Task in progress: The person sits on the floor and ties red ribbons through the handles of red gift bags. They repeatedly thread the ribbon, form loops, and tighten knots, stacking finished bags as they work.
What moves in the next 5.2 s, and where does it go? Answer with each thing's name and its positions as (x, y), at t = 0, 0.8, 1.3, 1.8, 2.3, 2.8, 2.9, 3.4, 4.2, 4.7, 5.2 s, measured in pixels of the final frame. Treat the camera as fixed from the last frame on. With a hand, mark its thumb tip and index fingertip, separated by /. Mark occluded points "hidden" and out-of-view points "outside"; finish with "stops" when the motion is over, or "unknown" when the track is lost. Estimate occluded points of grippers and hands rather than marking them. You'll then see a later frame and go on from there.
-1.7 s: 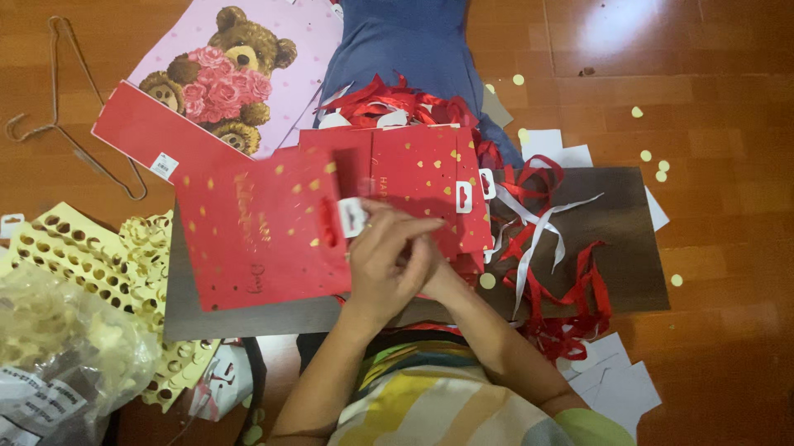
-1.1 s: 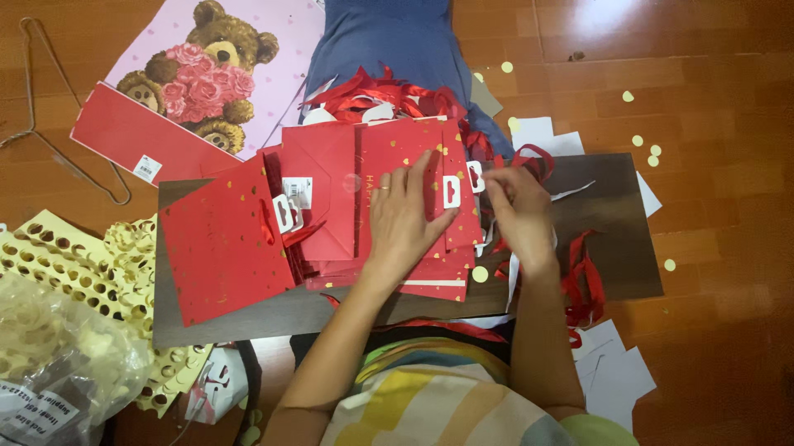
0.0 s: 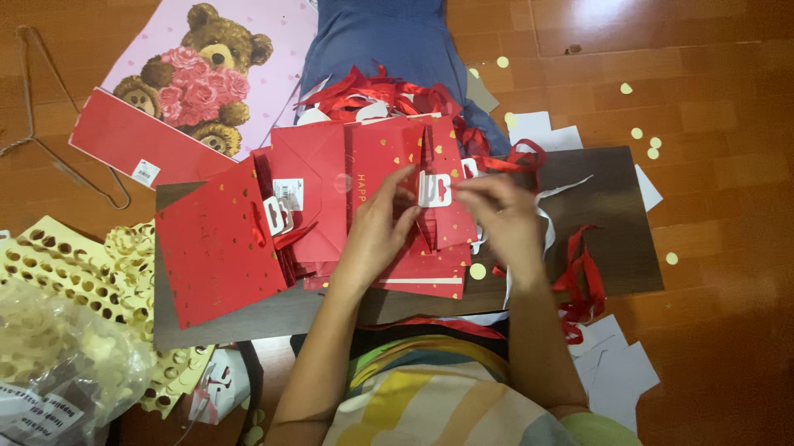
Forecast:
red satin ribbon: (478, 198) (436, 212) (424, 215) (413, 209) (410, 196) (405, 192) (407, 197) (405, 196) (398, 189) (405, 183) (390, 193)
left hand: (416, 210)/(410, 166) (406, 209)/(411, 186) (413, 220)/(411, 202) (412, 210)/(409, 208) (386, 187)/(381, 185) (409, 170)/(406, 156) (413, 172)/(406, 168) (413, 173)/(407, 171) (371, 168)/(365, 147) (406, 188)/(404, 156) (360, 168)/(369, 132)
right hand: (464, 197)/(461, 186) (428, 217)/(430, 207) (429, 216)/(424, 202) (430, 208)/(442, 200) (438, 204)/(441, 193) (435, 209)/(438, 194) (435, 210)/(441, 196) (435, 210)/(440, 196) (448, 161)/(439, 143) (437, 178)/(430, 163) (430, 177)/(427, 161)

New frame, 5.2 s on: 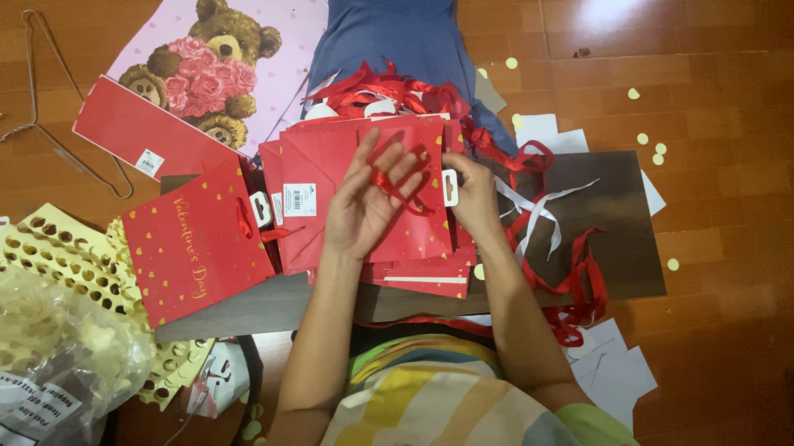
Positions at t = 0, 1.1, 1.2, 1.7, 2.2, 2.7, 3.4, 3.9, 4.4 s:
red satin ribbon: (397, 192) (408, 219) (405, 219) (400, 197) (403, 192) (404, 193) (418, 191) (417, 182) (433, 182)
left hand: (368, 165)/(377, 130) (395, 168)/(424, 173) (402, 168)/(428, 171) (411, 176)/(411, 170) (418, 177)/(411, 178) (425, 179)/(415, 179) (404, 186)/(424, 183) (398, 172)/(420, 163) (411, 182)/(415, 168)
right hand: (437, 176)/(434, 160) (431, 183)/(432, 169) (433, 182)/(431, 169) (432, 184)/(431, 160) (442, 182)/(429, 168) (438, 186)/(425, 180) (439, 178)/(434, 168) (466, 161)/(463, 160) (507, 156)/(499, 152)

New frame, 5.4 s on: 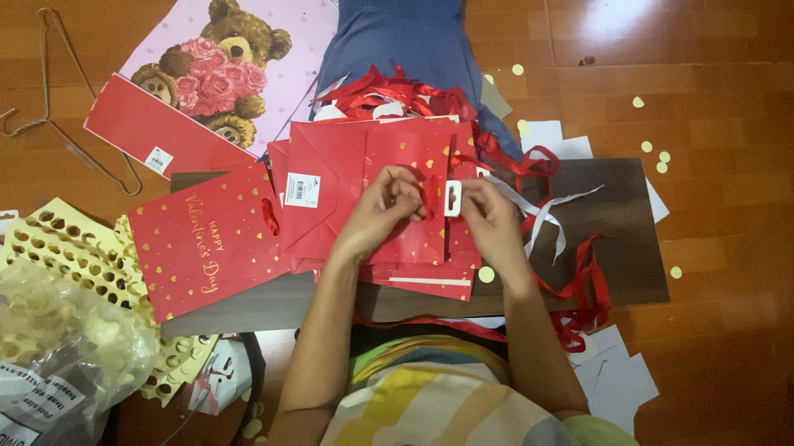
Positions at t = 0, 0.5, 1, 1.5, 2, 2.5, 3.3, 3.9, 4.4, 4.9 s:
red Valentine gift bag: (366, 191) (364, 192) (365, 192) (367, 192) (367, 192) (367, 194) (364, 189) (358, 169) (407, 164) (410, 169)
red satin ribbon: (429, 193) (426, 192) (429, 188) (430, 190) (431, 192) (432, 196) (450, 206) (419, 217) (402, 190) (393, 186)
left hand: (416, 200)/(415, 182) (425, 210)/(415, 192) (428, 207)/(422, 172) (422, 204)/(417, 163) (420, 209)/(423, 171) (426, 214)/(422, 176) (430, 235)/(421, 177) (396, 229)/(408, 190) (377, 216)/(395, 189) (364, 182)/(366, 186)
right hand: (460, 199)/(456, 186) (442, 223)/(432, 208) (441, 227)/(437, 209) (444, 226)/(440, 213) (443, 225)/(448, 216) (441, 239)/(446, 233) (451, 196)/(447, 168) (431, 233)/(430, 193) (425, 236)/(428, 195) (438, 279)/(470, 223)

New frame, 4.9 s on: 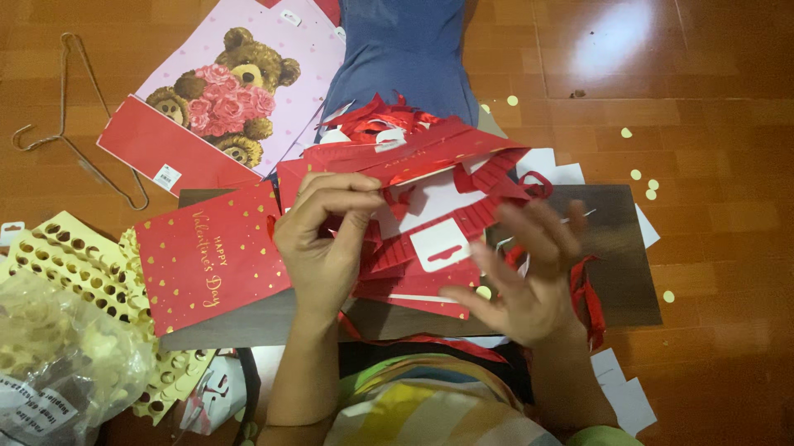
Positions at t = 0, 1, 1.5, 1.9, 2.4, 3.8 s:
red Valentine gift bag: (416, 186) (375, 186) (365, 192) (363, 195) (361, 195) (367, 200)
red satin ribbon: hidden (523, 254) (523, 254) (523, 254) (529, 253) (442, 223)
left hand: (372, 198)/(374, 201) (453, 213)/(441, 178) (455, 216)/(429, 176) (452, 211)/(431, 174) (419, 210)/(423, 187) (424, 212)/(425, 198)
right hand: (441, 293)/(473, 238) (449, 220)/(460, 190) (463, 221)/(457, 202) (517, 226)/(514, 218) (499, 280)/(499, 275) (441, 212)/(448, 199)

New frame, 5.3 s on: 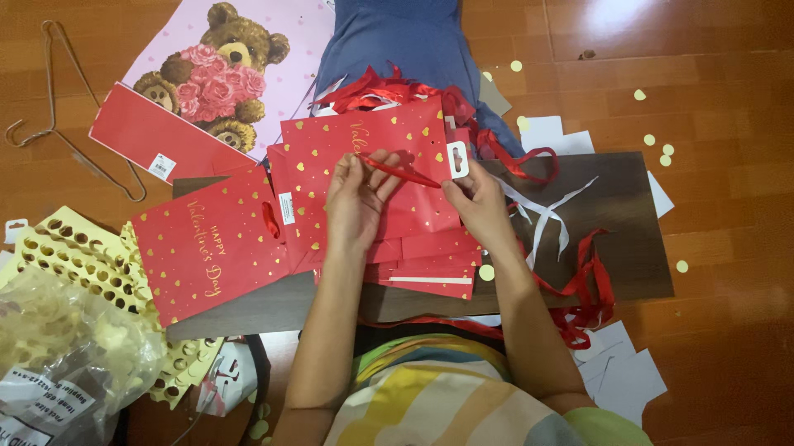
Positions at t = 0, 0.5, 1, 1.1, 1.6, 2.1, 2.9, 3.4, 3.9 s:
red satin ribbon: (399, 171) (392, 156) (393, 178) (391, 179) (408, 187) (412, 188) (412, 191) (425, 181) (435, 172)
left hand: (353, 158)/(361, 157) (351, 117)/(362, 113) (343, 121)/(352, 115) (348, 120)/(355, 113) (402, 133)/(407, 137) (414, 156)/(402, 142) (408, 145)/(409, 140) (415, 152)/(422, 152) (420, 166)/(423, 154)
right hand: (444, 184)/(444, 168) (440, 188)/(442, 176) (436, 188)/(443, 172) (436, 189)/(445, 167) (435, 203)/(446, 162) (434, 204)/(440, 170) (433, 165)/(430, 152) (476, 134)/(465, 136) (503, 135)/(489, 130)

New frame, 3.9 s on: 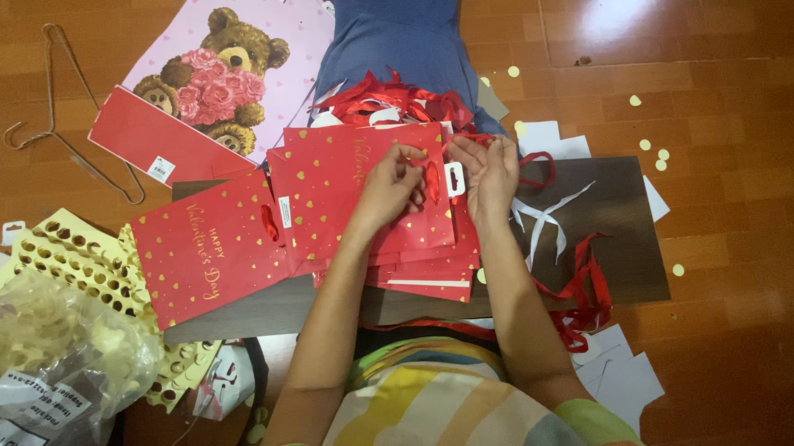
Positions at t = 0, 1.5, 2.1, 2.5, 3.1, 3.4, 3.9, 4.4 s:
red Valentine gift bag: (368, 191) (225, 224) (167, 276) (192, 257) stops
red Valentine gift bag: hidden (366, 231) (337, 230) (390, 207) (401, 192) (391, 188) (374, 186) (369, 187)
red satin ribbon: (434, 176) (267, 226) (252, 230) (245, 231) stops
red satin ribbon: (533, 170) (533, 170) (533, 170) (533, 170) (495, 145) (488, 140) (467, 151) (457, 192)
left hand: (419, 170)/(422, 157) (285, 275)/(253, 230) (238, 240)/(195, 212) (430, 190)/(425, 157) (492, 216)/(467, 143) (479, 208)/(450, 138) (448, 202)/(432, 164) (418, 199)/(418, 188)
right hand: (502, 139)/(488, 135) (294, 283)/(282, 245) (293, 259)/(280, 247) (442, 159)/(440, 154) (495, 151)/(511, 141) (502, 145)/(501, 138) (476, 162)/(474, 150) (441, 192)/(444, 170)

